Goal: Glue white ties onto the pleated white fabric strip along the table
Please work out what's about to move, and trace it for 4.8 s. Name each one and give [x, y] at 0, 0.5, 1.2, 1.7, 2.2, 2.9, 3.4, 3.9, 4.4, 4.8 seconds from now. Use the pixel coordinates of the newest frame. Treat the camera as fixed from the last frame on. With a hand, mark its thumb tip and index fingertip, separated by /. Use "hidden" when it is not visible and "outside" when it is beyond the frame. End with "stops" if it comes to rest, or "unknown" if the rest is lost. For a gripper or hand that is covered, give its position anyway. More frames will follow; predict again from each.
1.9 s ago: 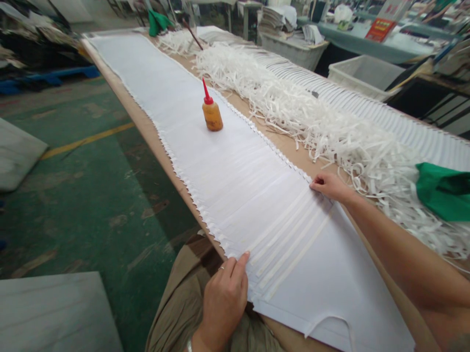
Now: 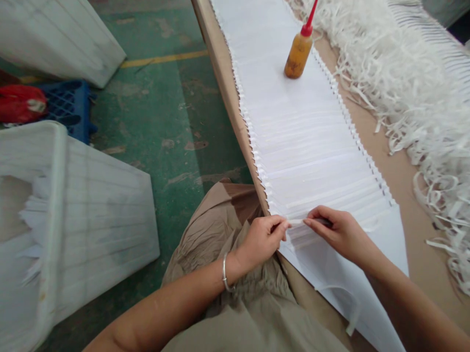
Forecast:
white fabric tie: [327, 221] [309, 194] [318, 189] [327, 184] [327, 184] [325, 185] stops
white fabric tie: hidden hidden hidden hidden hidden hidden [394, 148] [407, 218] [345, 231] [329, 223]
left hand: [289, 224]/[289, 236] [266, 212]/[272, 209] [273, 210]/[280, 202] [271, 211]/[280, 200] [270, 209]/[280, 199] [270, 208]/[280, 198] [270, 208]/[275, 201] [317, 230]/[331, 223] [298, 230]/[298, 238] [296, 219]/[293, 229]
right hand: [304, 222]/[307, 228] [296, 194]/[300, 200] [317, 187]/[324, 193] [343, 177]/[351, 184] [361, 175]/[366, 179] [366, 171]/[367, 175] [387, 148]/[389, 147] [405, 222]/[408, 236] [356, 238]/[357, 248] [300, 219]/[299, 225]

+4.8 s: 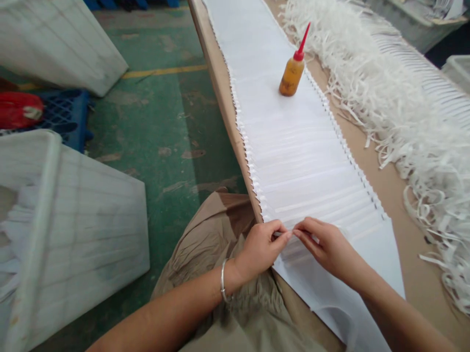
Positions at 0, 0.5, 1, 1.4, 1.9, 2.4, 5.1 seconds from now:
white fabric tie: [323, 240] [302, 199] [305, 198] [313, 194] [314, 192] [312, 191] hidden
left hand: [290, 236]/[288, 245] [259, 212]/[262, 215] [266, 216]/[274, 206] [264, 217]/[271, 205] [261, 216]/[270, 205] [260, 214]/[270, 204] unknown
right hand: [295, 235]/[294, 241] [284, 201]/[289, 206] [286, 199]/[291, 204] [321, 191]/[325, 196] [332, 187]/[337, 191] [358, 179]/[359, 184] [373, 173]/[374, 177]

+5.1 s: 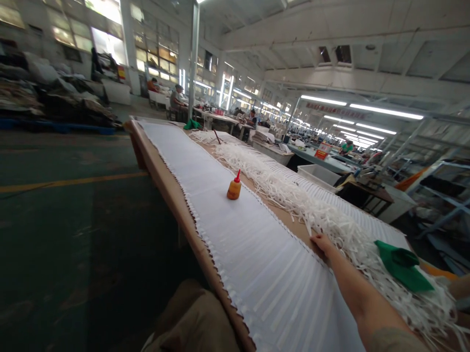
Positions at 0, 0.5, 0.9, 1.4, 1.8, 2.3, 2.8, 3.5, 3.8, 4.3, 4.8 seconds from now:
white fabric tie: [311, 232] [309, 231] [320, 255] [347, 317] [342, 348] [294, 292] [284, 287] [285, 285] [285, 281] [284, 263] [281, 265]

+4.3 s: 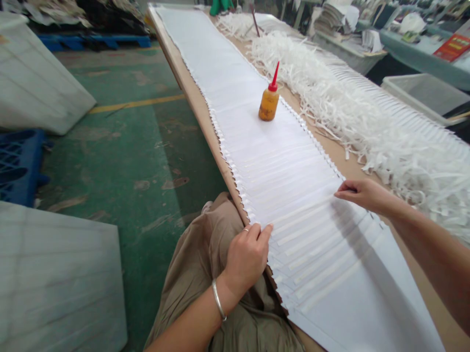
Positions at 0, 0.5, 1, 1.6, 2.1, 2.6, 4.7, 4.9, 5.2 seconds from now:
white fabric tie: hidden hidden hidden hidden [350, 153] [378, 220] [300, 198] stops
left hand: [263, 239]/[272, 227] [262, 239]/[271, 226] [261, 237]/[271, 225] [261, 237]/[271, 225] [260, 241]/[265, 229] [329, 264]/[336, 248] [264, 217]/[261, 227] stops
right hand: [332, 194]/[341, 198] [332, 194]/[338, 196] [347, 185]/[349, 189] [345, 185]/[346, 188] [353, 158]/[348, 157] [392, 244]/[389, 244] unknown

